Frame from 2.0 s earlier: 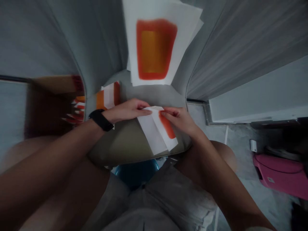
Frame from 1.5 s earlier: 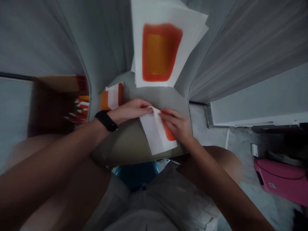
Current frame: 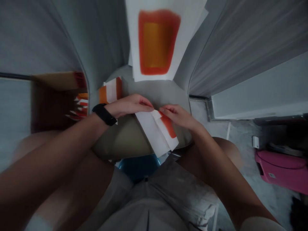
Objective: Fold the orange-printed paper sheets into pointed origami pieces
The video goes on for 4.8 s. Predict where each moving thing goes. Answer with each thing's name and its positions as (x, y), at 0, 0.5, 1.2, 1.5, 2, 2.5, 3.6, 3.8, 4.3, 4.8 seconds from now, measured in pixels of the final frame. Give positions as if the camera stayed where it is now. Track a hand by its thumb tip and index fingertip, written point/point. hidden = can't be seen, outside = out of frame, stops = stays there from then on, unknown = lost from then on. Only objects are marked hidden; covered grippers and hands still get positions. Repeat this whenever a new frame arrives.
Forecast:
partly folded white and orange paper: (157, 132) (158, 131) (159, 133) (160, 134) (159, 130) (162, 130) (160, 134) (161, 134) (166, 137) (168, 135)
left hand: (155, 111)/(155, 111) (153, 112)/(155, 111) (156, 115)/(154, 116) (156, 116)/(154, 117) (155, 111)/(153, 113) (154, 111)/(152, 114) (155, 115)/(155, 117) (156, 115)/(154, 117) (161, 121)/(154, 125) (163, 121)/(158, 123)
right hand: (158, 109)/(165, 118) (157, 113)/(159, 116) (156, 114)/(159, 118) (159, 116)/(161, 120) (164, 115)/(160, 116) (160, 114)/(162, 118) (164, 112)/(166, 120) (163, 117)/(165, 123) (162, 122)/(161, 125) (161, 120)/(160, 123)

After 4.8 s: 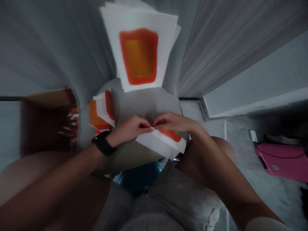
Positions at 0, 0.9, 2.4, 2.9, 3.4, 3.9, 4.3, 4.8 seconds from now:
partly folded white and orange paper: (162, 142) (162, 140) (161, 141) (153, 131) (148, 142) (147, 136) stops
left hand: (155, 128)/(152, 131) (150, 129)/(146, 133) (152, 130)/(150, 132) (141, 128)/(138, 124) (132, 153)/(129, 149) (135, 156)/(135, 151) (135, 156)/(136, 150) (139, 165)/(142, 154)
right hand: (153, 128)/(153, 130) (154, 126)/(156, 130) (154, 129)/(153, 132) (165, 124)/(157, 117) (148, 165)/(140, 161) (143, 152)/(143, 152) (144, 151)/(145, 153) (144, 150)/(145, 152)

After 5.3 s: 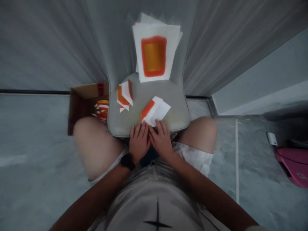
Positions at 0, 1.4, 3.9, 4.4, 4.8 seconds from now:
stack of pointed orange origami pieces: (125, 95) (125, 95) (125, 95) (125, 90) (128, 87)
left hand: (149, 136)/(149, 124) (145, 107)/(149, 102) (123, 94)/(121, 93) (126, 84)/(126, 84) (126, 78)/(128, 78)
right hand: (151, 133)/(149, 125) (159, 105)/(161, 103) (131, 88)/(132, 88) unknown

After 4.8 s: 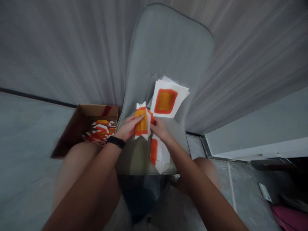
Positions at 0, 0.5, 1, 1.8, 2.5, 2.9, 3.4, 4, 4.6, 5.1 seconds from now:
stack of pointed orange origami pieces: (143, 121) (141, 118) (140, 119) (137, 123) (135, 126) stops
left hand: (144, 115)/(145, 114) (142, 109)/(142, 110) (141, 112)/(140, 111) unknown
right hand: (147, 123)/(146, 123) (144, 127)/(145, 130) (145, 130)/(144, 125) (144, 126)/(141, 123) (175, 168)/(167, 167) (170, 140)/(167, 139) (168, 138)/(167, 136) (165, 144)/(161, 140) stops

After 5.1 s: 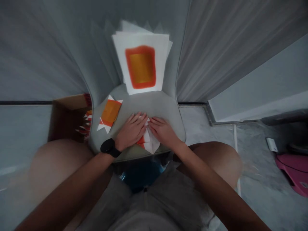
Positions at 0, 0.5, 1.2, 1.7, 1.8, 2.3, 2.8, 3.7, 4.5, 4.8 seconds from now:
partly folded white and orange paper: (149, 136) (149, 136) (147, 134) (147, 133) (145, 134) (145, 134) (146, 135) (146, 135) (143, 133) (141, 134)
left hand: (145, 127)/(149, 117) (146, 128)/(150, 117) (138, 123)/(132, 124) (135, 119)/(134, 119) (134, 118)/(134, 119) (135, 124)/(139, 120) (138, 127)/(142, 125) (143, 116)/(140, 124) (146, 117)/(148, 118) (144, 117)/(148, 117)
right hand: (150, 127)/(146, 123) (150, 134)/(150, 126) (146, 119)/(149, 120) (145, 120)/(148, 119) (145, 120)/(148, 119) (144, 120)/(147, 119) (143, 117)/(142, 114) (146, 118)/(149, 117) (144, 117)/(145, 118) (143, 117)/(144, 119)

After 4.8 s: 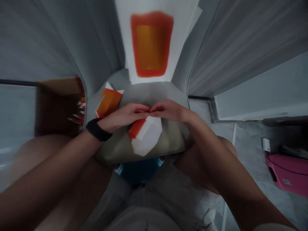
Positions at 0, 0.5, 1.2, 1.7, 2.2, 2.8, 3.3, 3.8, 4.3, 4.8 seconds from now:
partly folded white and orange paper: (146, 134) (146, 134) (144, 132) (141, 133) (140, 131) (142, 134) (149, 131) (153, 126) (143, 142) (142, 145)
left hand: (151, 114)/(155, 114) (151, 113)/(152, 113) (149, 114)/(149, 115) (149, 114)/(148, 115) (146, 113)/(146, 115) (150, 112)/(149, 114) (150, 114)/(149, 114) (142, 116)/(135, 113) (132, 148)/(127, 147) (123, 152)/(127, 144)

